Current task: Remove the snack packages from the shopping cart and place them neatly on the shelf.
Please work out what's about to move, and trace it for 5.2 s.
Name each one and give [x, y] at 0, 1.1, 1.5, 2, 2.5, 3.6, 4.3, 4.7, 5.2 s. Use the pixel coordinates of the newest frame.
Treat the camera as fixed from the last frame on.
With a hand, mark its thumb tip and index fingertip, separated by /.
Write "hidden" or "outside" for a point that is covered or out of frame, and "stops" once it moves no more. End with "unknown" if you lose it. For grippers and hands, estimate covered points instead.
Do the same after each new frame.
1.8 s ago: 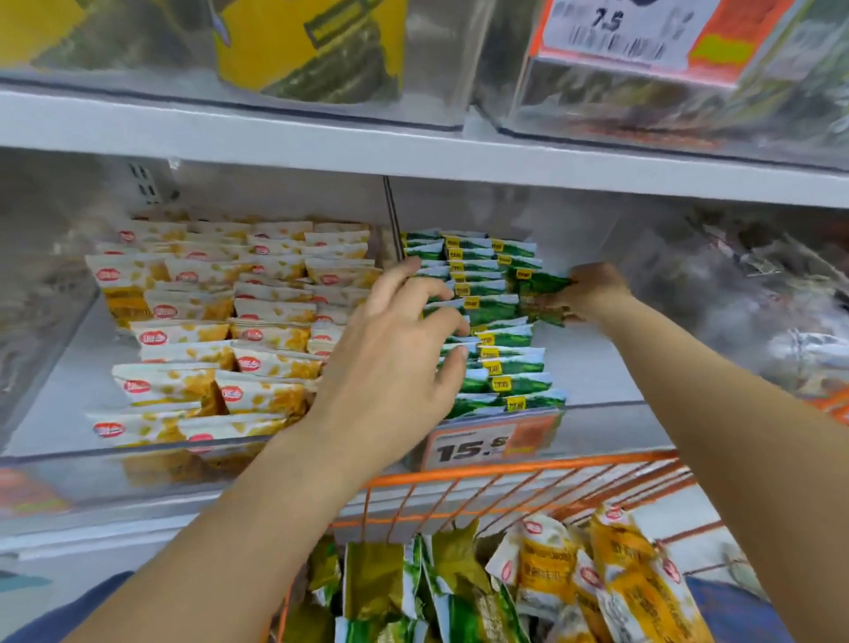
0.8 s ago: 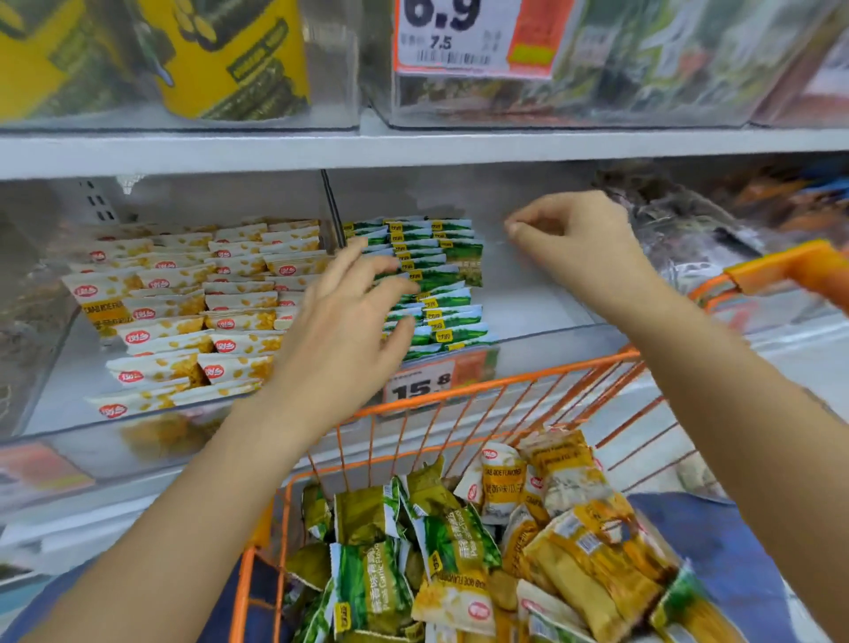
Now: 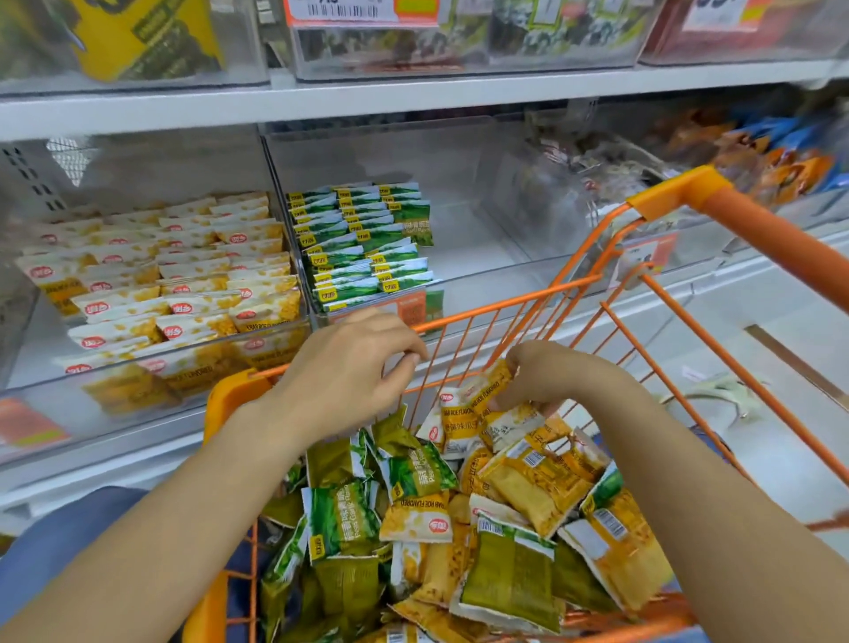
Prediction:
yellow and white snack packet: [488, 390] [121, 259] [24, 298] [68, 294] [50, 296] stops
green pea snack packet: [418, 472] [418, 472] [418, 472] [418, 472] [418, 472] [450, 333] [438, 234] [418, 222] [417, 227]
left hand: [416, 352]/[424, 359] [151, 279]/[106, 242] [45, 301]/[13, 295] [84, 316]/[56, 296] [247, 282]/[266, 279] [423, 314]/[444, 291] [363, 222]/[358, 224] [353, 223]/[361, 228] [340, 254]/[356, 250]
right hand: [489, 407]/[514, 388] [239, 255]/[243, 230] [287, 264]/[303, 220] [291, 261]/[306, 225] [352, 313]/[354, 328] [440, 308]/[415, 308] [438, 244]/[457, 231] [415, 232]/[435, 227] [419, 207]/[421, 216]

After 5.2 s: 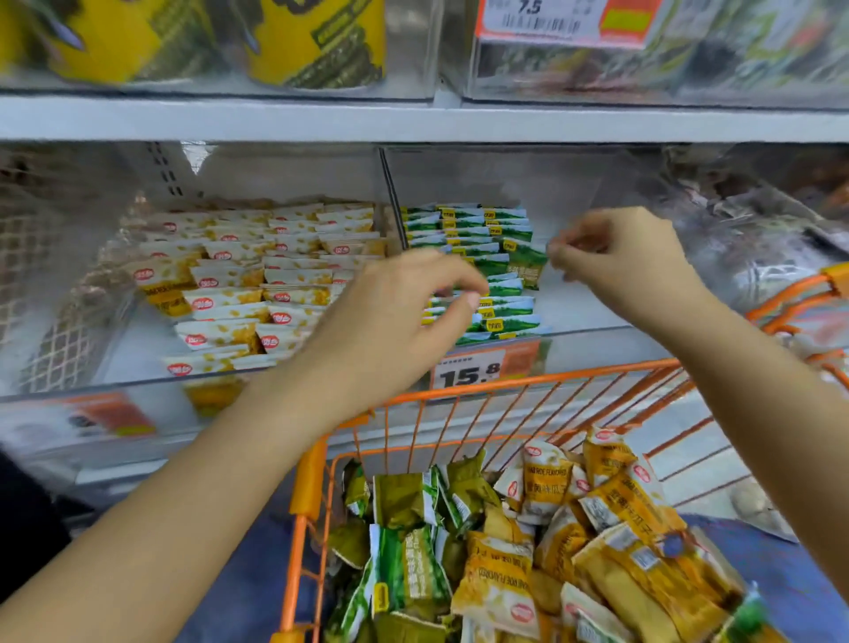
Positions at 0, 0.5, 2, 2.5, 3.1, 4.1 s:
yellow and white snack packet: [497, 583] [484, 559] [372, 286] [144, 279] [185, 306] [153, 317]
left hand: [470, 294]/[484, 290] [452, 461]/[458, 461] [373, 291]/[362, 266] [138, 287]/[100, 285] [195, 310]/[161, 296] [507, 526]/[493, 491]
right hand: [550, 245]/[549, 255] [498, 613]/[488, 541] [371, 264]/[371, 261] [383, 282]/[407, 208] [388, 279]/[402, 210] [592, 587]/[585, 522]

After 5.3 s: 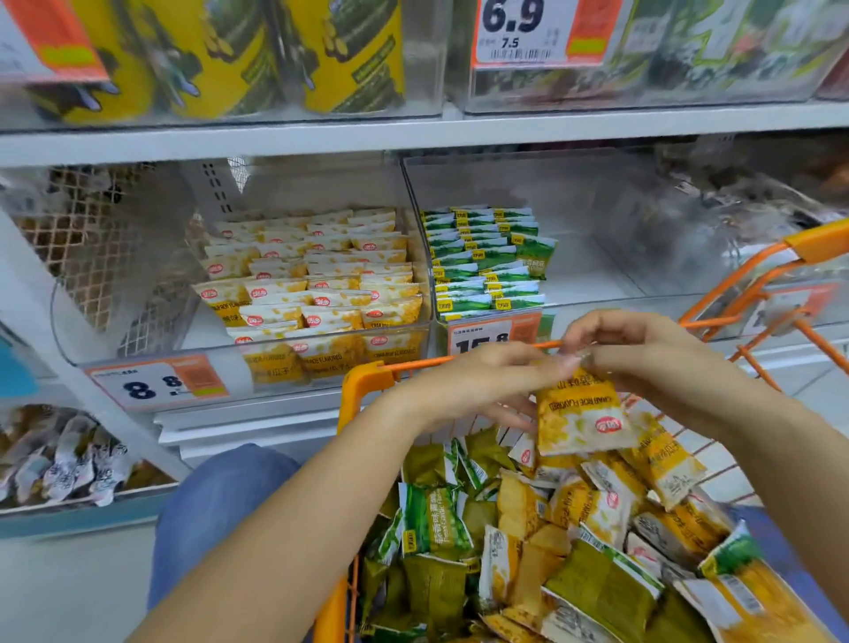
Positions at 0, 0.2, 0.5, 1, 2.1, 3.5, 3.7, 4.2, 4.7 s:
yellow and white snack packet: [581, 412] [559, 362] [549, 334] [406, 294] [233, 311] stops
yellow and white snack packet: [593, 506] [593, 506] [593, 506] [593, 506] [593, 506] [573, 507] [571, 484] [543, 394] [478, 373]
left hand: [569, 365]/[570, 367] [545, 348]/[538, 325] [539, 328]/[539, 313] [406, 304]/[404, 285] [236, 312]/[226, 290] [501, 440]/[497, 445] [539, 427]/[528, 424] [543, 381]/[554, 366] [499, 385]/[488, 369]
right hand: [573, 367]/[559, 354] [561, 318]/[548, 299] [546, 313]/[538, 297] [428, 315]/[430, 286] [421, 304]/[447, 322] [574, 522]/[609, 502] [562, 480]/[567, 469] [562, 347]/[557, 348] [460, 322]/[456, 321]

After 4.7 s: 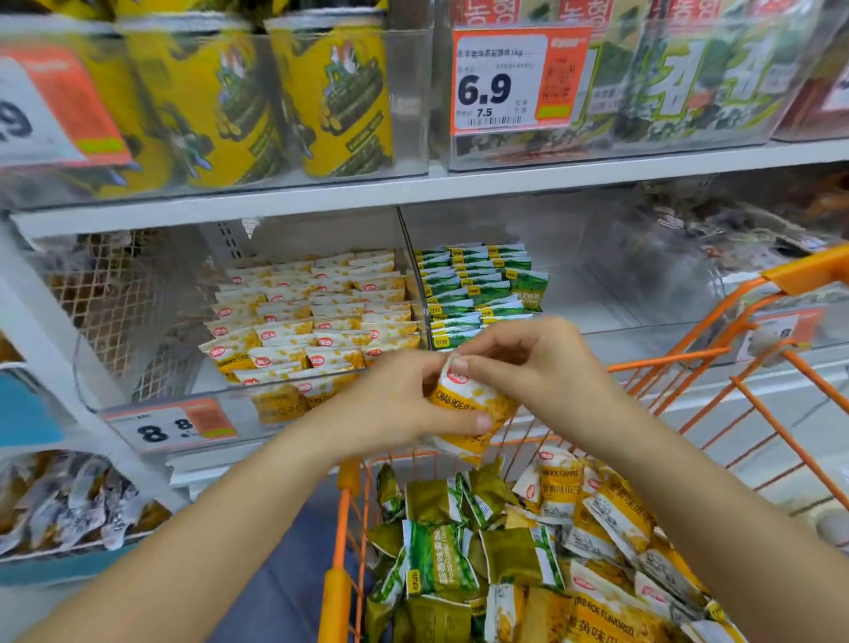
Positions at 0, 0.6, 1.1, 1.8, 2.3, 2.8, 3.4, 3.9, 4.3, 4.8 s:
yellow and white snack packet: [470, 408] [198, 354] [235, 358] [228, 363] [228, 363] [228, 363] [228, 363] [228, 363] hidden hidden
green pea snack packet: hidden hidden hidden [549, 504] [547, 460] [551, 332] [540, 292] [525, 296] stops
yellow and white snack packet: [650, 491] [650, 491] [650, 491] [650, 491] [650, 491] [650, 491] [650, 491] [650, 491] [650, 491] [586, 439]
left hand: [489, 420]/[479, 405] [216, 356]/[201, 340] [241, 364]/[240, 341] [537, 482]/[535, 473] [551, 433]/[533, 450] [524, 324]/[513, 333] [480, 324]/[479, 334] [481, 324]/[477, 337] [592, 449]/[590, 445] [584, 406]/[576, 399]
right hand: [449, 361]/[444, 360] [434, 354]/[451, 352] [433, 355]/[448, 353] [564, 536]/[524, 469] [546, 427]/[541, 442] [558, 336]/[555, 328] [540, 299]/[557, 293] [522, 304]/[544, 281] [588, 407]/[617, 420] [574, 469]/[557, 393]

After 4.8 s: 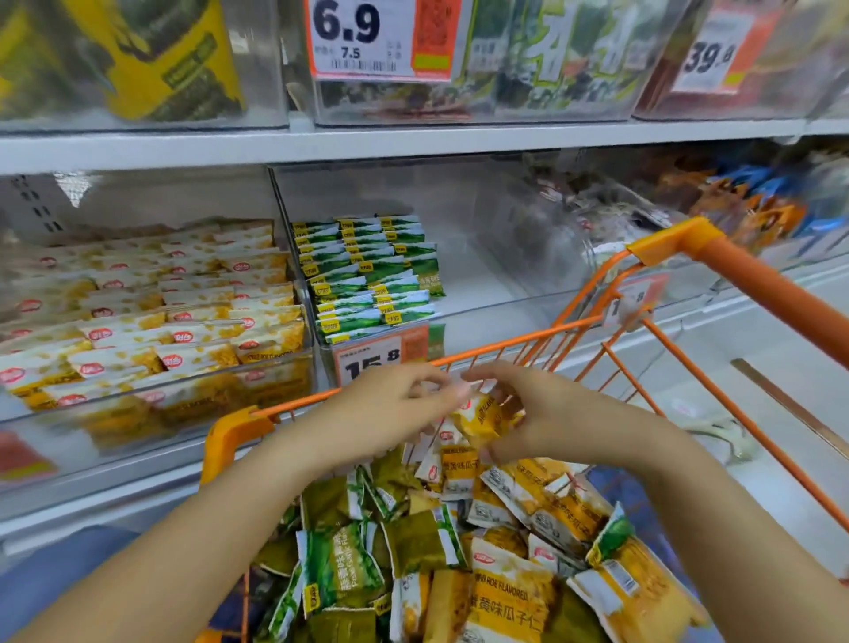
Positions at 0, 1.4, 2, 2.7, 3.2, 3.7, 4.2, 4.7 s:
yellow and white snack packet: [483, 416] outside outside outside outside hidden hidden hidden
yellow and white snack packet: hidden hidden hidden [505, 473] [400, 488] [307, 484] outside [5, 413]
left hand: [478, 389]/[471, 379] [10, 363]/outside [122, 316]/[128, 306] [394, 447]/[399, 456] [401, 462]/[402, 426] [325, 457]/[323, 411] [77, 403]/[50, 352] outside/[13, 353]
right hand: [471, 452]/[453, 374] [303, 326]/[288, 330] [405, 401]/[422, 412] [511, 500]/[510, 462] [398, 470]/[389, 393] [323, 439]/[330, 405] [133, 394]/[165, 341] [214, 427]/[221, 362]

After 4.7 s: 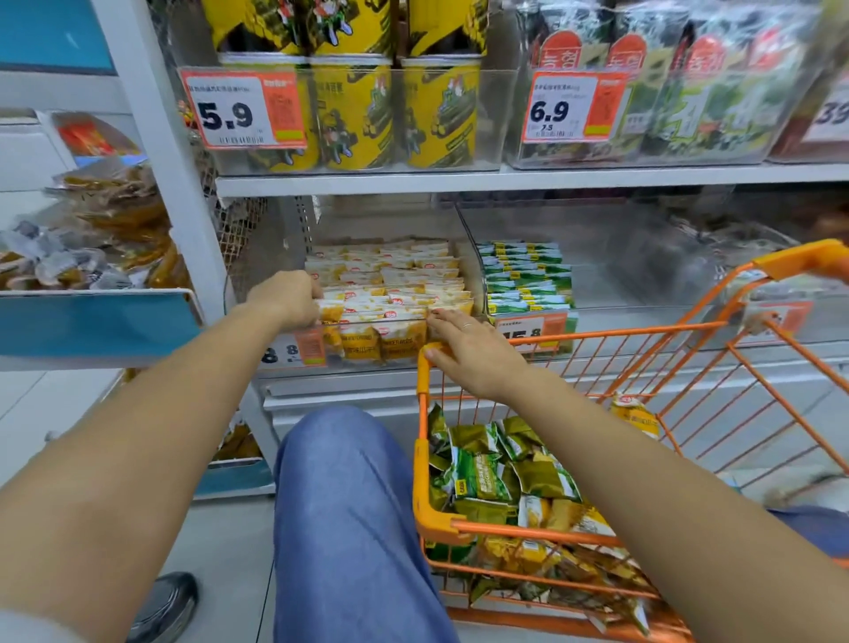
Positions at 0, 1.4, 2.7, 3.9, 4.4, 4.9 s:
yellow and white snack packet: [635, 418] [621, 415] [538, 329] [331, 318] [330, 320] [315, 319]
left hand: [309, 314]/[318, 295] [561, 407]/[555, 412] [532, 323]/[534, 322] [303, 323]/[297, 314] [314, 321]/[302, 314] [316, 314]/[313, 307]
right hand: [426, 347]/[428, 313] [643, 420]/[638, 403] [549, 325]/[539, 335] [436, 350]/[437, 304] stops

